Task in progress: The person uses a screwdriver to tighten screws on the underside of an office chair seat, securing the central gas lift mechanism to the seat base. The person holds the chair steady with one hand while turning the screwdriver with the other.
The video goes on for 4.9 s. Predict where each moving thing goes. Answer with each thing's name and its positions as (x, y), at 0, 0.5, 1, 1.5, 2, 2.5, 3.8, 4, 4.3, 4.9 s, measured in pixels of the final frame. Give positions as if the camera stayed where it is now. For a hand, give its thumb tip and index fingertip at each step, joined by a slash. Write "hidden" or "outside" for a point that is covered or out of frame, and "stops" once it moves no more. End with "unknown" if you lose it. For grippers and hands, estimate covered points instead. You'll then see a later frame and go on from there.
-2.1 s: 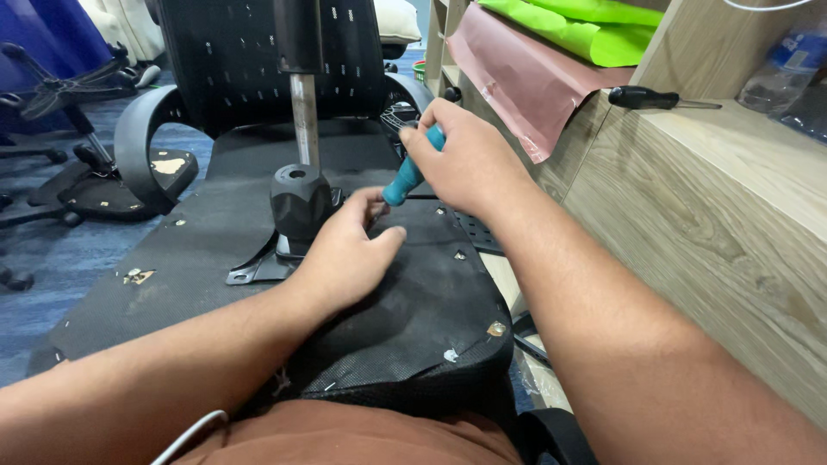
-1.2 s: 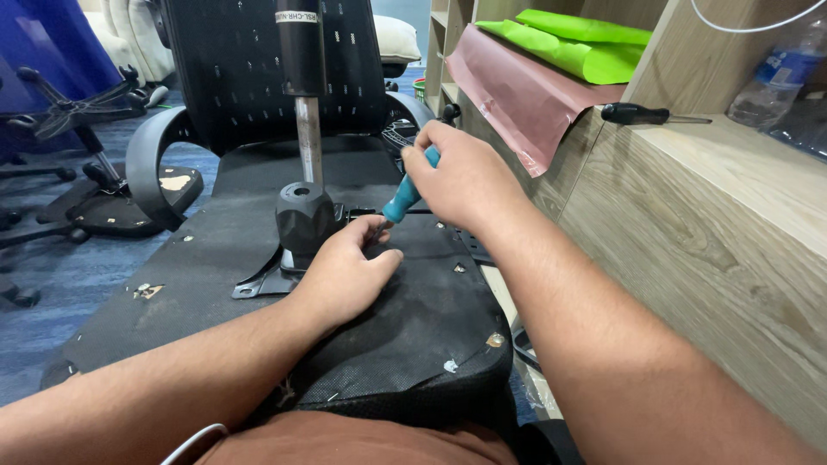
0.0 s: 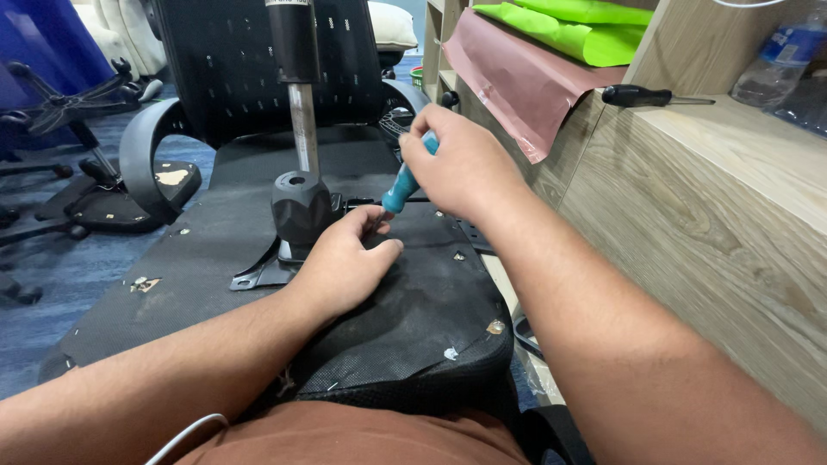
right hand: (401, 143)/(414, 143) (405, 143)/(416, 148) (402, 158)/(414, 135) (399, 153)/(420, 138) (395, 133)/(419, 146) (398, 123)/(420, 147) (393, 130)/(418, 132) (411, 168)/(419, 131) (397, 137)/(428, 139) (408, 152)/(418, 129)

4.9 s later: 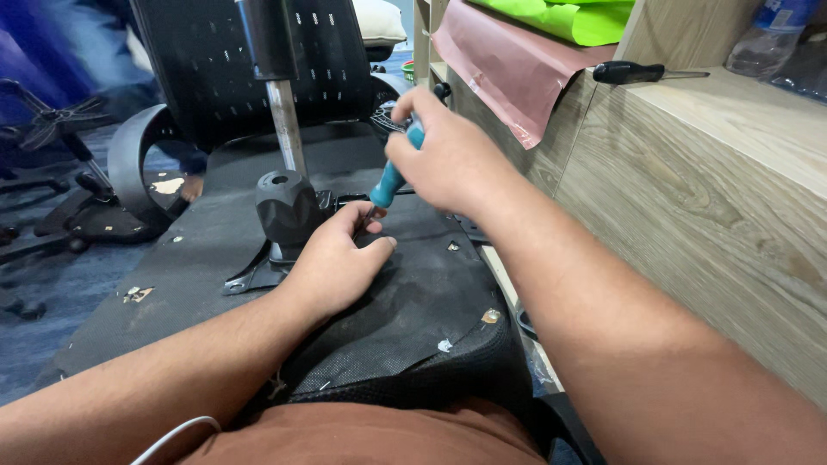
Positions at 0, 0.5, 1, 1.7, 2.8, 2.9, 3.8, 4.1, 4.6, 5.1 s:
right hand: (393, 145)/(402, 120) (393, 146)/(396, 115) (373, 142)/(399, 112) (394, 154)/(403, 127) (389, 156)/(394, 120) (393, 141)/(402, 128) (369, 118)/(394, 125) (377, 135)/(400, 122) (375, 124)/(398, 134) (380, 136)/(389, 118)

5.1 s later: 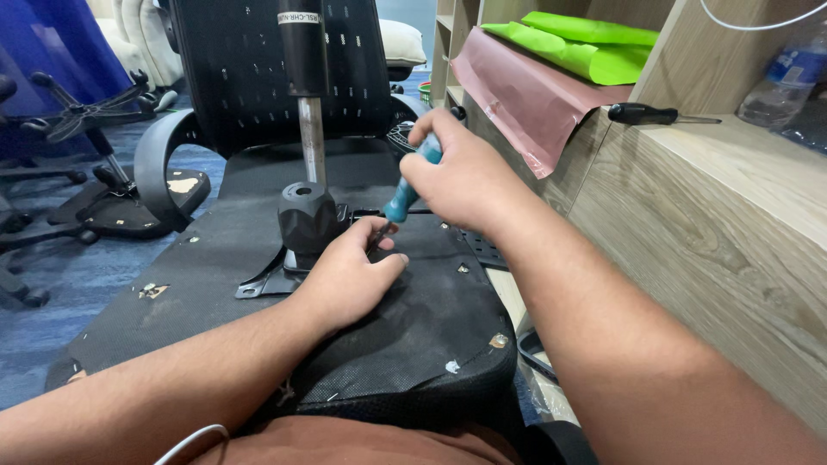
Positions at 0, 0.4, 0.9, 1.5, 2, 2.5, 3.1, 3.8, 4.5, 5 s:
right hand: (405, 159)/(414, 141) (398, 170)/(400, 137) (401, 166)/(406, 144) (400, 145)/(424, 160) (404, 169)/(408, 157) (404, 179)/(399, 150) (404, 161)/(423, 160) (408, 177)/(407, 144) (407, 178)/(413, 143) (414, 180)/(419, 147)

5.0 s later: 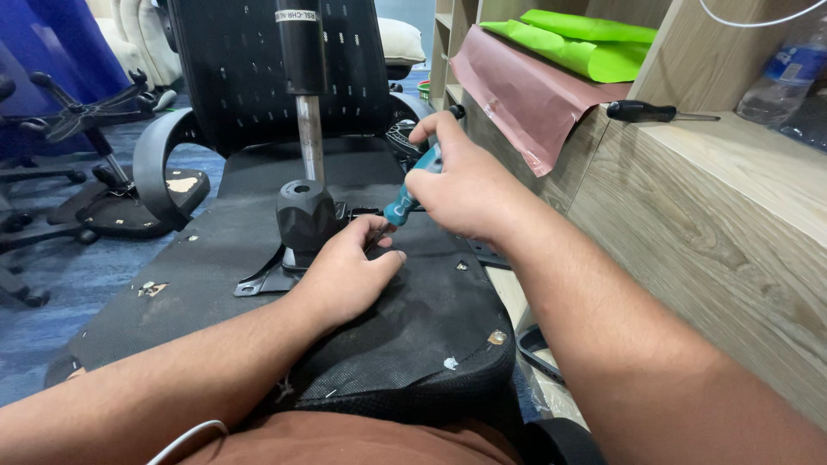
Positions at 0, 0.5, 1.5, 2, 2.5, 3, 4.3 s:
left hand: (402, 257)/(391, 227) (402, 257)/(391, 229) (402, 258)/(392, 228) (402, 258)/(391, 230) (402, 257)/(393, 234) (402, 258)/(391, 230) (229, 219)/(265, 204)
right hand: (413, 178)/(418, 146) (400, 172)/(421, 149) (407, 167)/(420, 139) (413, 173)/(435, 140) (407, 155)/(432, 148) (401, 148)/(425, 146) (402, 145)/(423, 151)

